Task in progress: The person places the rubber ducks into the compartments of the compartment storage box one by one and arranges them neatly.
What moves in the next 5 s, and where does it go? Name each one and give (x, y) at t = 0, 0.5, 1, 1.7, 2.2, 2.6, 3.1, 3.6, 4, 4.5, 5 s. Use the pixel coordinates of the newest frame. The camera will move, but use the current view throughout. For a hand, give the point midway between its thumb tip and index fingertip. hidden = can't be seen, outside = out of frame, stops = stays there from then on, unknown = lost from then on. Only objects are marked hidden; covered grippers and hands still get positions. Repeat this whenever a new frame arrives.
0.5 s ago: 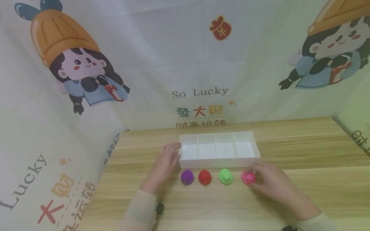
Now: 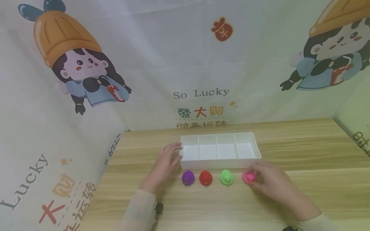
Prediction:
pink rubber duck: (249, 177) (247, 175) (244, 171) (236, 165) (229, 160) (225, 158) (220, 156) (212, 155) (208, 155) (206, 154) (205, 153)
right hand: (239, 174) (235, 173) (232, 170) (227, 164) (220, 160) (217, 157) (212, 155) (205, 154) (202, 154) (198, 154) (197, 152)

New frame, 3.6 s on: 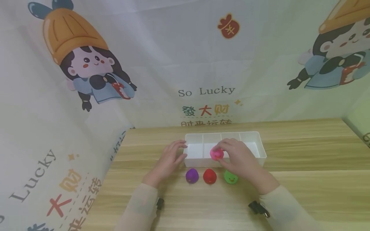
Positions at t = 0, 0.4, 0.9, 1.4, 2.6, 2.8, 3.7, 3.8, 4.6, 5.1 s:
pink rubber duck: (217, 153) (213, 153) (210, 152) (209, 151) (201, 149) (200, 149) (195, 149) stops
right hand: (210, 152) (206, 152) (203, 152) (201, 150) (194, 148) (193, 147) (189, 147) stops

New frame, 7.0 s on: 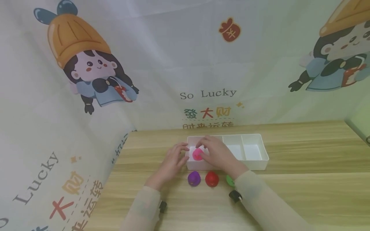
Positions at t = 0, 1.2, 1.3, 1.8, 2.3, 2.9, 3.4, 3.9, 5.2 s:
right hand: (193, 148) (205, 152) (207, 152) (212, 154) (217, 157) (221, 161) (224, 166) (226, 172) (225, 174)

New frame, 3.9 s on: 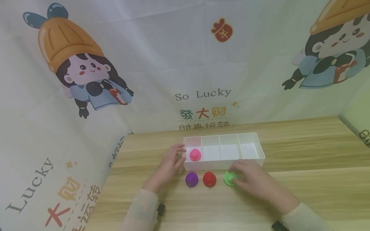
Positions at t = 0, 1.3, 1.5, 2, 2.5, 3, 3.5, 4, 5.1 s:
green rubber duck: (230, 178) (230, 177) (230, 176) (229, 173) (226, 169) (225, 167) (220, 164) (216, 161) (212, 153)
right hand: (222, 172) (222, 174) (222, 173) (221, 170) (219, 167) (217, 165) (213, 162) (209, 158) (205, 151)

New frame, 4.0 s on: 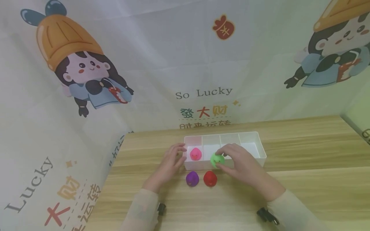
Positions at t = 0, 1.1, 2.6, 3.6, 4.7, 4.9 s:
green rubber duck: (217, 160) (213, 153) stops
right hand: (210, 157) (206, 150) (204, 148) stops

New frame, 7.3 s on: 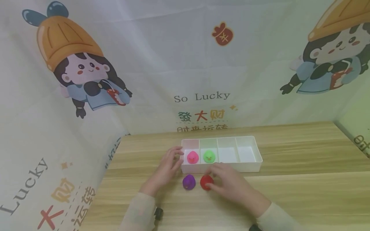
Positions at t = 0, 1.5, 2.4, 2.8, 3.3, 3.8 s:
red rubber duck: (206, 182) (207, 182) (211, 175) (212, 171) (216, 167) (220, 163)
right hand: (199, 176) (200, 179) (203, 173) (205, 169) (208, 165) (212, 161)

